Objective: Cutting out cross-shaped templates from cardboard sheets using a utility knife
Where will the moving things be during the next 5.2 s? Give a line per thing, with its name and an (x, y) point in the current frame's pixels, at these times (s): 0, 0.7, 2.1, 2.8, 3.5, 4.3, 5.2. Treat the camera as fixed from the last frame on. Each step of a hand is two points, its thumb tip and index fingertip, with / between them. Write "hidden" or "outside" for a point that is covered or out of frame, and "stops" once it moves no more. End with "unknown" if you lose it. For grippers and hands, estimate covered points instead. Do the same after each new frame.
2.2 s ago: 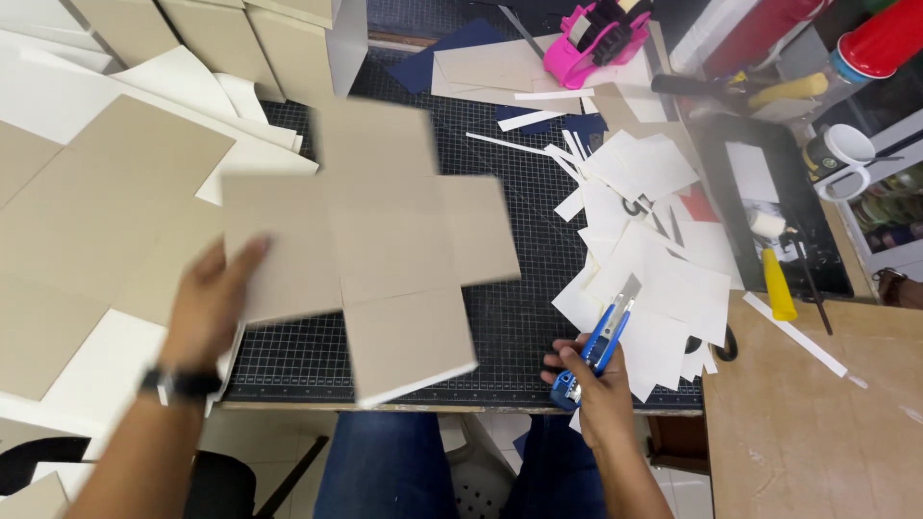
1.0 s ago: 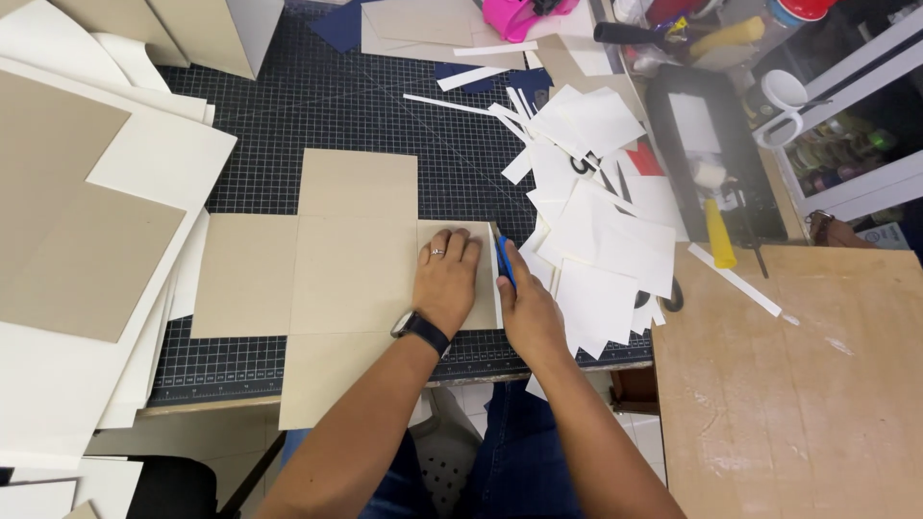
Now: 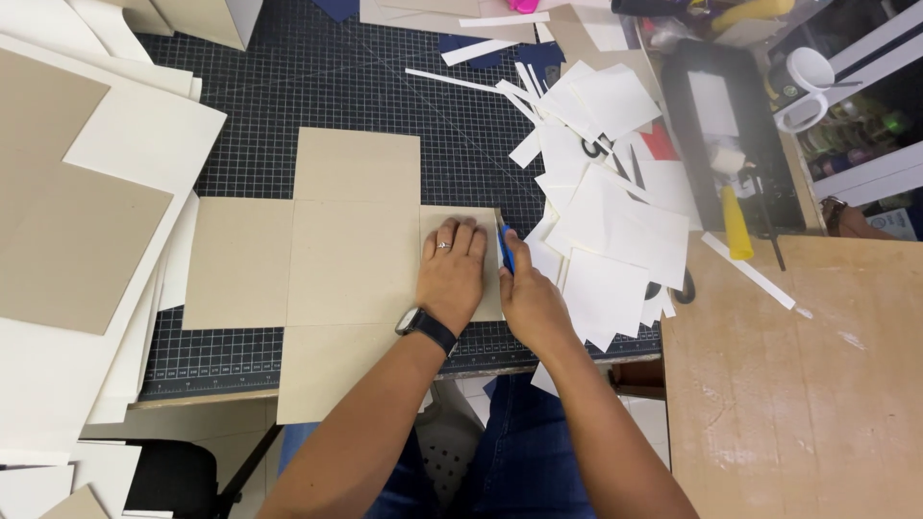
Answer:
blue utility knife: (505, 247) (508, 293) (521, 384) (553, 312) (522, 307) (519, 310) (513, 315)
cross-shaped cardboard template: (355, 264) (352, 263) (355, 266) (357, 268) (91, 295) outside outside
white sheet with cardboard cross: (29, 187) (29, 187) (29, 187) (29, 187) (29, 187) (29, 187) outside
left hand: (476, 253)/(482, 234) (476, 252)/(479, 231) (470, 254)/(482, 232) (259, 259)/(221, 237) outside outside outside
right hand: (506, 269)/(508, 239) (507, 323)/(510, 285) (511, 414)/(524, 364) (540, 338)/(562, 292) (514, 319)/(535, 277) (507, 311)/(530, 274) (500, 318)/(526, 277)

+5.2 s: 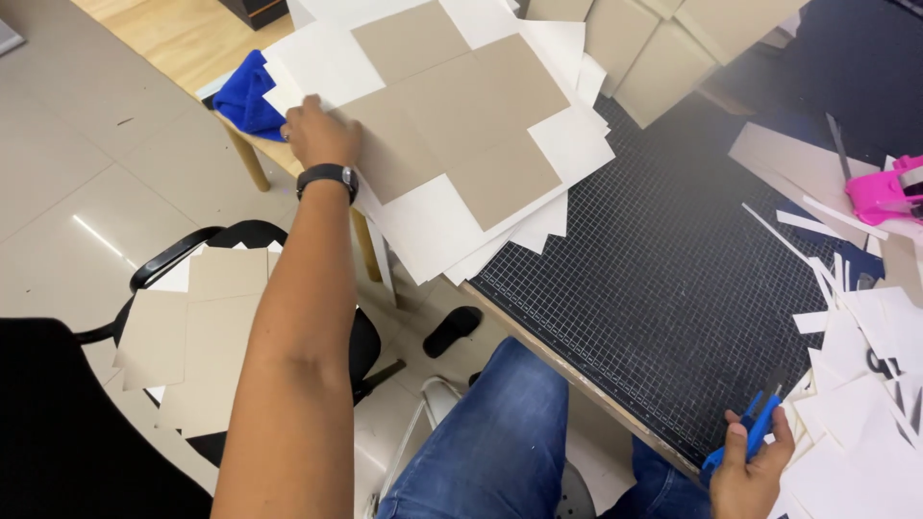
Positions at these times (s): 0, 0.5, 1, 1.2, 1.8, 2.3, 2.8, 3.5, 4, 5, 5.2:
blue utility knife: (748, 432) (752, 432) (751, 430) (753, 432) (752, 433) (752, 432) (752, 432) (752, 432) (752, 436) (749, 441) (729, 404)
white sheet with cardboard cross: (448, 114) (447, 112) (447, 110) (450, 112) (469, 114) (484, 116) (483, 124) (467, 128) (483, 127) (647, 275) (654, 268)
left hand: (346, 124)/(318, 102) (301, 99)/(284, 92) (341, 109)/(303, 102) (343, 111)/(302, 109) (334, 104)/(318, 97) (356, 99)/(339, 110) (356, 121)/(334, 122) (443, 291)/(467, 264) (481, 220)/(468, 225) (666, 373)/(674, 330) (678, 360)/(685, 326)
right hand: (738, 425)/(781, 412) (739, 425)/(780, 413) (737, 425)/(778, 411) (738, 426)/(778, 412) (739, 426)/(779, 413) (741, 428)/(778, 411) (740, 429)/(776, 411) (740, 430)/(777, 412) (741, 434)/(777, 416) (738, 454)/(758, 426) (713, 419)/(735, 388)

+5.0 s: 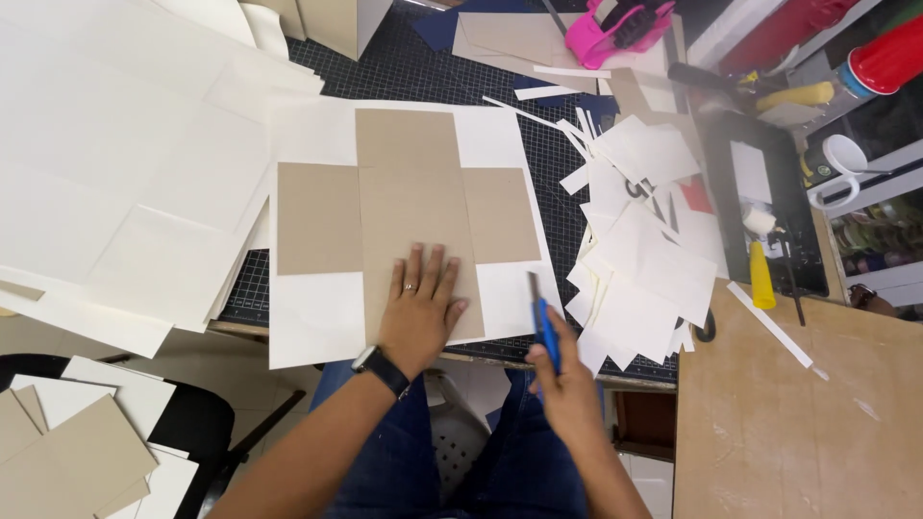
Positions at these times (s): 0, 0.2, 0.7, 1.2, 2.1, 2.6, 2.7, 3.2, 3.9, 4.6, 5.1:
blue utility knife: (545, 329) (514, 307) (500, 293) (498, 285) (510, 345) (520, 376) (526, 380) (525, 339) (455, 293) (450, 279) (467, 315)
white sheet with cardboard cross: (414, 216) (424, 203) (423, 202) (423, 201) (424, 200) (425, 202) (423, 208) (452, 189) (456, 189) stops
left hand: (466, 302)/(455, 258) (476, 282)/(472, 245) (476, 280)/(472, 246) (478, 280)/(471, 246) (478, 280)/(471, 243) (464, 279)/(454, 247) (431, 308)/(413, 276) (476, 303)/(484, 281) (419, 257)/(421, 246) stops
right hand: (536, 348)/(552, 308) (505, 329)/(516, 288) (493, 310)/(500, 273) (501, 306)/(502, 279) (506, 375)/(511, 335) (514, 399)/(520, 354) (519, 403)/(528, 361) (519, 366)/(532, 321) (452, 315)/(457, 276) (458, 313)/(456, 280) (474, 352)/(474, 313)

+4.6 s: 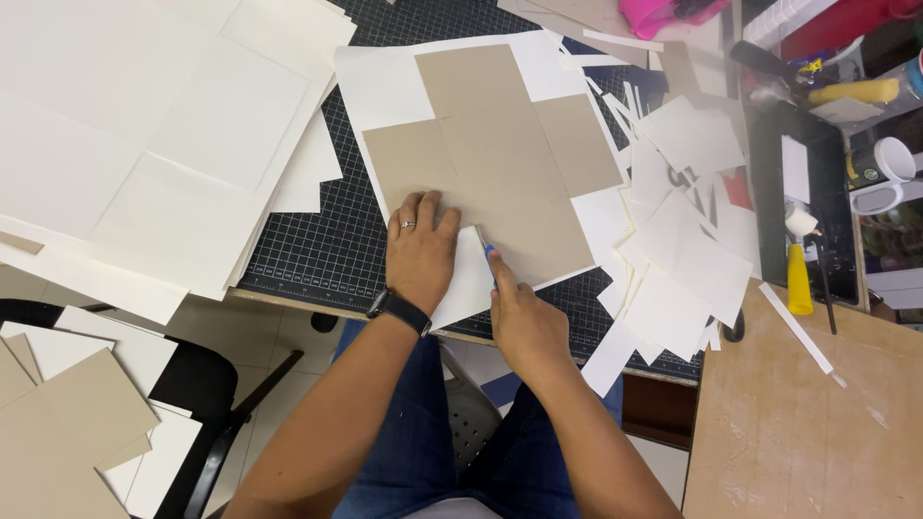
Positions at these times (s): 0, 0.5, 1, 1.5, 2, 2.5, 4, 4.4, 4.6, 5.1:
blue utility knife: (490, 257) (506, 295) (518, 330) (543, 355) (582, 316) (607, 235) (511, 266) (514, 283) (517, 310) (522, 349)
white sheet with cardboard cross: (502, 159) (505, 159) (507, 159) (502, 168) (495, 168) (457, 165) (437, 169) stops
left hand: (455, 228)/(454, 218) (456, 227)/(454, 217) (456, 226)/(455, 211) (447, 203)/(441, 191) (341, 58)/(354, 46) (294, 203)/(290, 216) (495, 289)/(493, 249) stops
right hand: (497, 293)/(496, 258) (512, 336)/(512, 294) (521, 372)/(522, 324) (544, 371)/(563, 317) (574, 306)/(569, 289) (595, 225)/(599, 224) (513, 293)/(514, 254) (517, 322)/(517, 279) (518, 346)/(519, 298) (521, 394)/(524, 346)

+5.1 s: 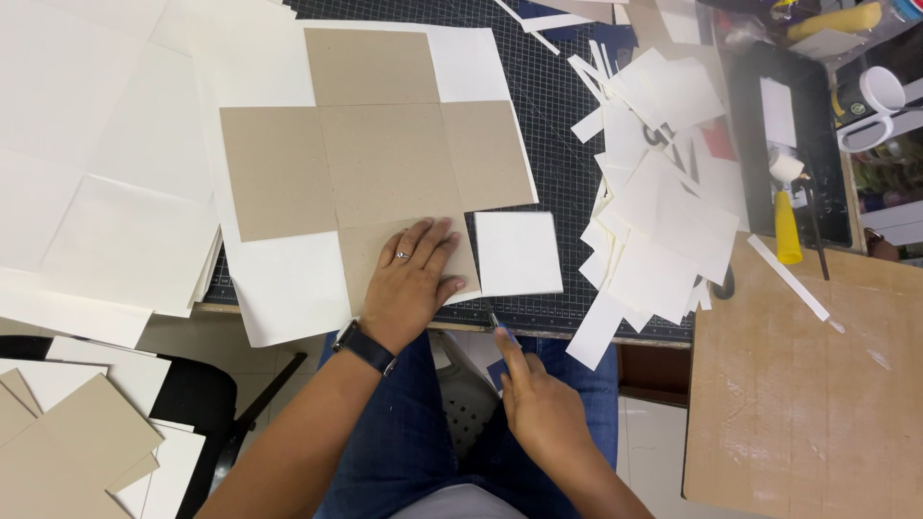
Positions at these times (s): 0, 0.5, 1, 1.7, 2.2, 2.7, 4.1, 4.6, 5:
blue utility knife: (500, 334) (546, 311) (620, 258) (528, 161) (527, 160) (531, 184) (581, 247) (621, 249) (503, 257)
white sheet with cardboard cross: (387, 161) (390, 162) (386, 179) (376, 183) (380, 182) (378, 183) (384, 177) (435, 154) (472, 130)
square white paper offcut: (518, 252) (536, 245) (613, 219) hidden hidden hidden hidden hidden hidden
left hand: (464, 280)/(456, 236) (467, 279)/(477, 249) (477, 286)/(469, 269) (497, 179)/(495, 158) (500, 178)/(497, 158) (501, 177)/(497, 160) (458, 207)/(459, 189) (455, 275)/(451, 250) (439, 221)/(442, 198)
right hand: (503, 380)/(502, 332) (540, 337)/(546, 289) (612, 282)/(626, 235) (530, 180)/(531, 139) (528, 179)/(526, 141) (532, 204)/(528, 169) (578, 271)/(578, 231) (607, 266)/(624, 224) (502, 291)/(505, 237)

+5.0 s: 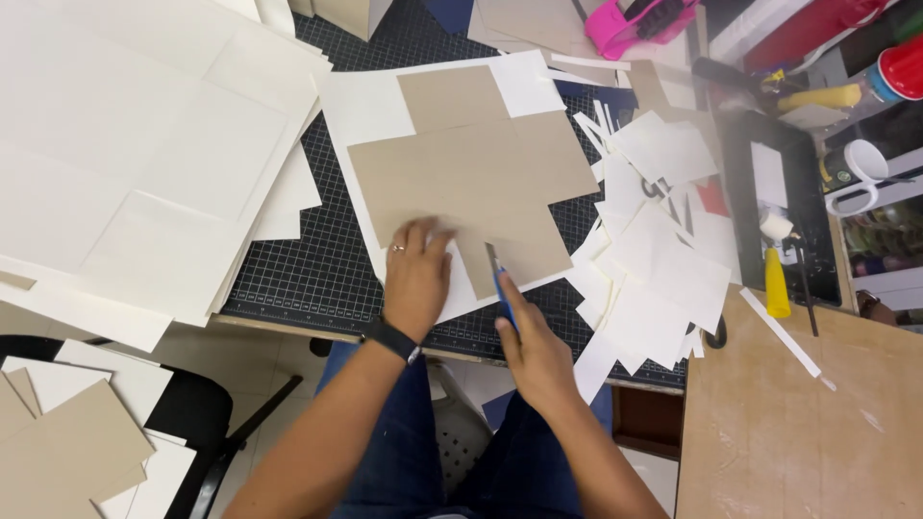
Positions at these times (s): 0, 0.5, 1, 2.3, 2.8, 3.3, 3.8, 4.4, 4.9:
blue utility knife: (503, 291) (470, 279) (463, 259) (489, 323) (500, 351) (546, 336) (548, 311) (562, 221) (493, 283)
white sheet with cardboard cross: (483, 174) (481, 175) (480, 175) (480, 173) (480, 174) (485, 173) (488, 177) (402, 196) (400, 197)
left hand: (446, 254)/(451, 233) (443, 260)/(439, 233) (443, 261)/(439, 234) (442, 258)/(438, 234) (441, 258)/(438, 232) (372, 135)/(347, 112) (355, 106)/(351, 106) (300, 336)/(295, 316) (448, 280)/(450, 258)
right hand: (500, 323)/(507, 273) (471, 298)/(469, 253) (471, 297)/(466, 256) (497, 366)/(490, 318) (505, 393)/(502, 343) (534, 334)/(543, 316) (542, 300)/(549, 292) (549, 217)/(564, 205) (484, 305)/(497, 268)

